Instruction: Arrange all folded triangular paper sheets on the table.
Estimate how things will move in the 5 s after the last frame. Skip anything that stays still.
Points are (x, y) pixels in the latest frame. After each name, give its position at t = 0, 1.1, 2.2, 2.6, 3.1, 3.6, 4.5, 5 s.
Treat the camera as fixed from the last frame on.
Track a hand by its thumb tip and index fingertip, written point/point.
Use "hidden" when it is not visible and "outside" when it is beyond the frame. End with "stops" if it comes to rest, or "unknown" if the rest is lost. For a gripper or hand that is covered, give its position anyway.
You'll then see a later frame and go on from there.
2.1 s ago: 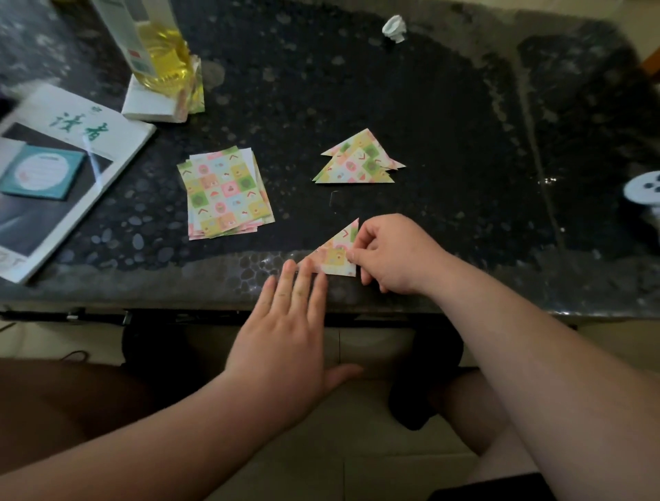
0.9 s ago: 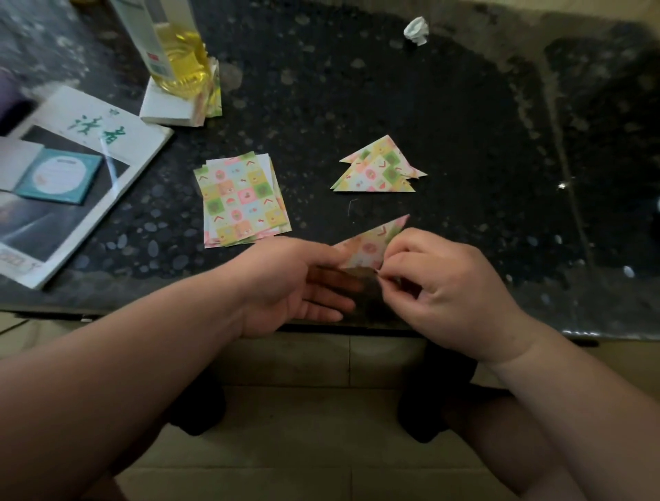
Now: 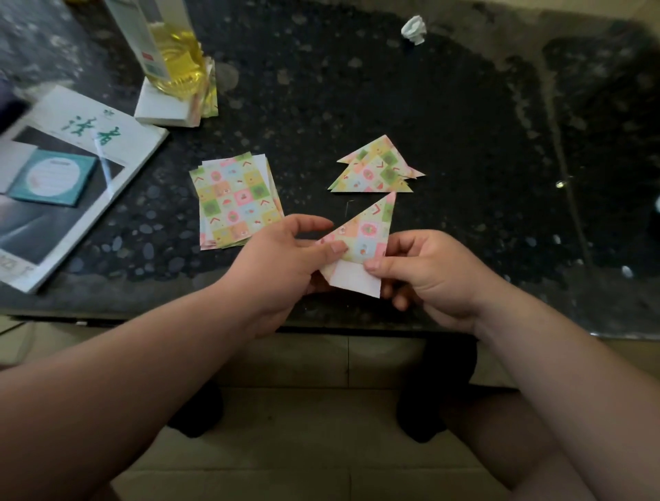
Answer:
patterned paper sheet folded into a triangle: (363, 244) (348, 225) (347, 228) (351, 250) (347, 245) (346, 246) stops
left hand: (343, 244)/(334, 227) (316, 228)/(319, 228) (313, 254)/(313, 248) (324, 277)/(329, 265) (322, 254)/(316, 270) (318, 256)/(319, 264) (380, 347)/(350, 259) (398, 347)/(364, 254)
right hand: (363, 266)/(360, 264) (366, 237)/(384, 202) (363, 269)/(361, 264) (362, 279)/(360, 279) (355, 250)/(375, 274) (351, 253)/(368, 267) (365, 262)/(372, 273) (362, 261)/(381, 268)

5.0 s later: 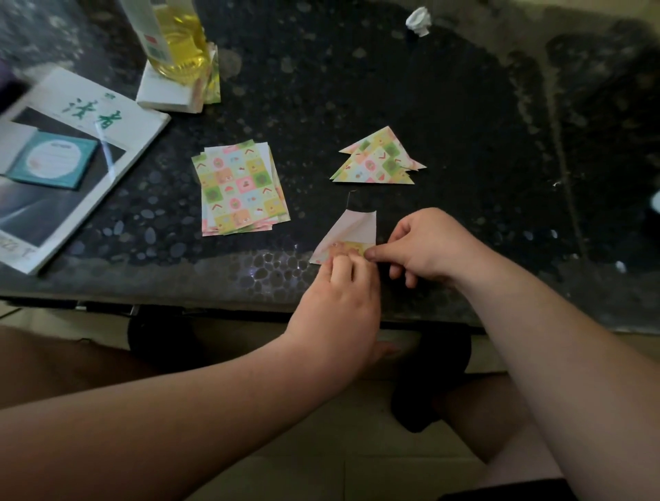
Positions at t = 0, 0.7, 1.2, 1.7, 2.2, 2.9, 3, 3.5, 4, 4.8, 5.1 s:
patterned paper sheet folded into a triangle: (350, 240) (349, 244) (351, 242) (400, 160) (408, 141) (415, 157) (414, 161) (403, 177) (380, 136) (364, 142) (351, 153)
left hand: (396, 335)/(365, 243) (365, 353)/(338, 261) (330, 244)/(327, 244) (365, 194)/(362, 187) (346, 178)/(350, 188) (370, 179)/(377, 171) (369, 159)/(380, 175) (373, 201)/(367, 206) (364, 178)/(372, 183) (382, 186)/(374, 195) (376, 187)/(360, 201)
right hand: (362, 250)/(381, 257) (367, 240)/(393, 256) (368, 240)/(392, 254) (387, 191)/(382, 194) (390, 172)/(379, 168) (384, 182)/(377, 172) (387, 183)/(379, 174) (384, 201)/(373, 197) (356, 198)/(349, 208) (369, 199)/(372, 220) (367, 204)/(374, 228)

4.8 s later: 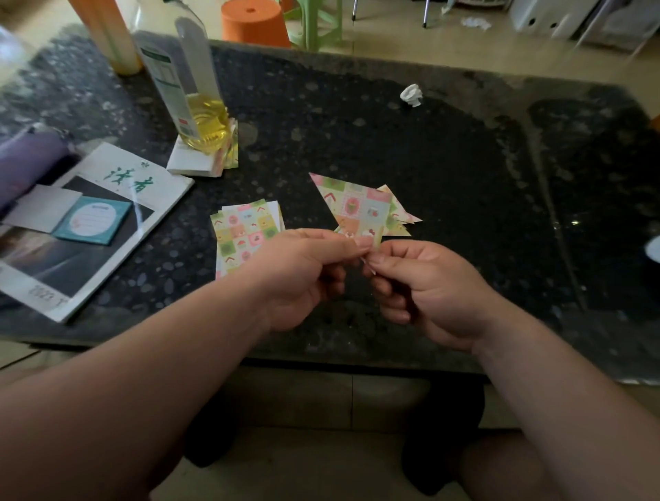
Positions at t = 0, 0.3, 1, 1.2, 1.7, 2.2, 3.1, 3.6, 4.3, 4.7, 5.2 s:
patterned paper sheet folded into a triangle: (358, 209) (347, 218) (347, 261) (353, 272) (339, 246) (338, 238) (333, 247) (356, 221) (362, 223) (428, 188) (349, 256)
left hand: (374, 247)/(368, 254) (369, 247)/(355, 260) (340, 265)/(338, 261) (331, 273)/(333, 273) (346, 260)/(346, 267) (325, 235)/(320, 237) (296, 197)/(304, 234) (356, 272)/(352, 292) (359, 279)/(372, 307) (367, 288)/(355, 331) (358, 272)/(363, 297)
right hand: (364, 256)/(367, 276) (363, 260)/(369, 282) (372, 284)/(390, 303) (378, 292)/(396, 312) (361, 271)/(377, 297) (355, 267)/(369, 295) (345, 294)/(360, 303) (353, 271)/(353, 283) (364, 251)/(375, 263) (437, 203)/(451, 212) (380, 239)/(390, 244)

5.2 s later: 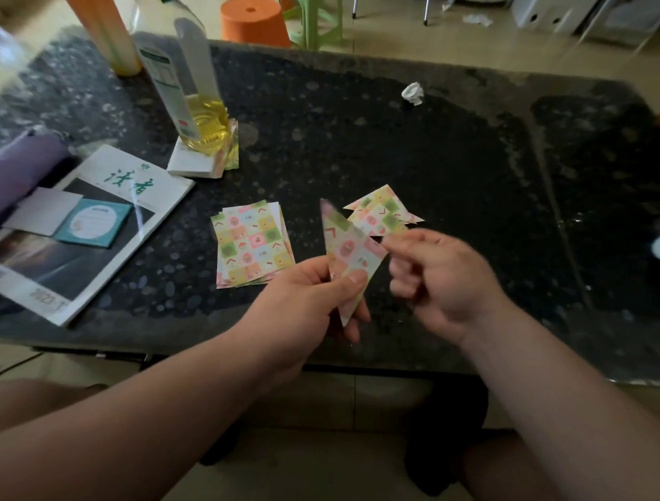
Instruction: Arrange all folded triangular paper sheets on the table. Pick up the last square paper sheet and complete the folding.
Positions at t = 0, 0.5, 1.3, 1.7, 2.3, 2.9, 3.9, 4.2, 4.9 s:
patterned paper sheet folded into a triangle: (351, 258) (355, 291) (365, 256) (373, 258) (390, 227) stops
patterned paper sheet with white back: (251, 243) (251, 243) (251, 243) (251, 243) (251, 243) (230, 227) (209, 231) (180, 184) (397, 300)
left hand: (361, 275)/(365, 300) (370, 309)/(359, 324) (343, 251)/(347, 256) (355, 254)/(352, 244) (273, 255)/(269, 224) (265, 257)/(235, 203) (249, 237)/(225, 195) (242, 177)/(235, 170) (360, 313)/(386, 294)
right hand: (382, 240)/(392, 245) (360, 269)/(353, 274) (385, 261)/(381, 257) (385, 262)/(382, 266) (413, 227)/(428, 221) (282, 249)/(286, 237) (271, 250)/(274, 227) (285, 233)/(295, 206) (416, 319)/(407, 300)

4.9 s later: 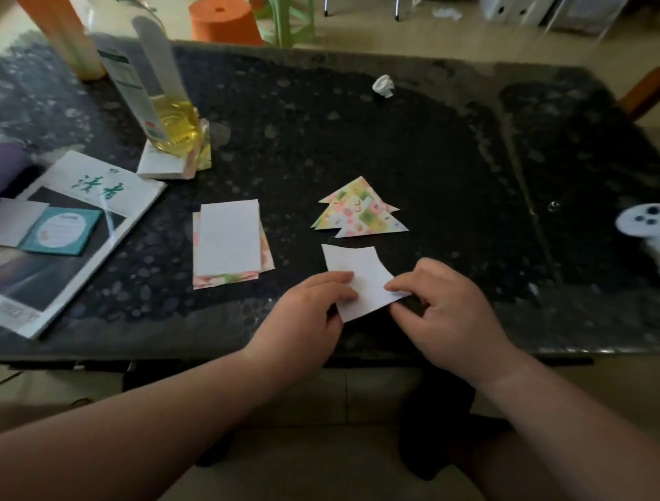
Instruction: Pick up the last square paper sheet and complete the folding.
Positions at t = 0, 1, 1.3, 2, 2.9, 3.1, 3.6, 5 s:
patterned paper sheet with white back: (361, 281) (320, 262) (323, 271) (314, 276) (309, 278) (309, 278) (321, 281) (328, 284)
left hand: (338, 302)/(362, 282) (338, 301)/(337, 306) (343, 290)/(341, 296) (376, 372)/(354, 290) (375, 363)/(353, 283) (375, 360)/(355, 282) (389, 360)/(369, 281) (393, 350)/(382, 283)
right hand: (393, 304)/(384, 286) (361, 310)/(357, 308) (366, 301)/(364, 283) (359, 283)/(368, 278) (357, 282)/(367, 276) (357, 281)/(366, 276) (384, 291)/(393, 294) (380, 296)/(392, 297)

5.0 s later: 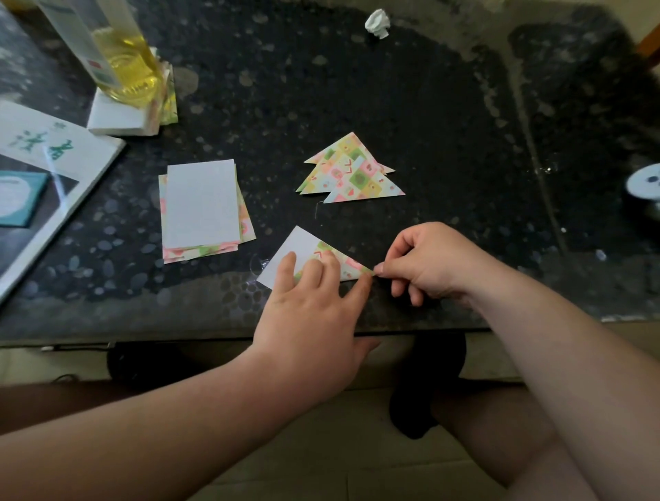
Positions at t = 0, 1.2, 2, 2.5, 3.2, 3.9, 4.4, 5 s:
patterned paper sheet with white back: (311, 260) (310, 261) (311, 263) (310, 263) (305, 267) (313, 266) (329, 264) (315, 262)
left hand: (387, 327)/(376, 254) (384, 332)/(365, 250) (390, 346)/(348, 265) (381, 360)/(336, 271) (368, 365)/(326, 269) (368, 357)/(330, 271) (328, 272)/(316, 289) (309, 283)/(292, 300)
right hand: (373, 267)/(386, 269) (369, 265)/(386, 268) (369, 265)/(385, 268) (369, 265)/(386, 269) (334, 276)/(342, 287) (404, 267)/(408, 278) (348, 274)/(357, 284) (325, 280)/(357, 280)

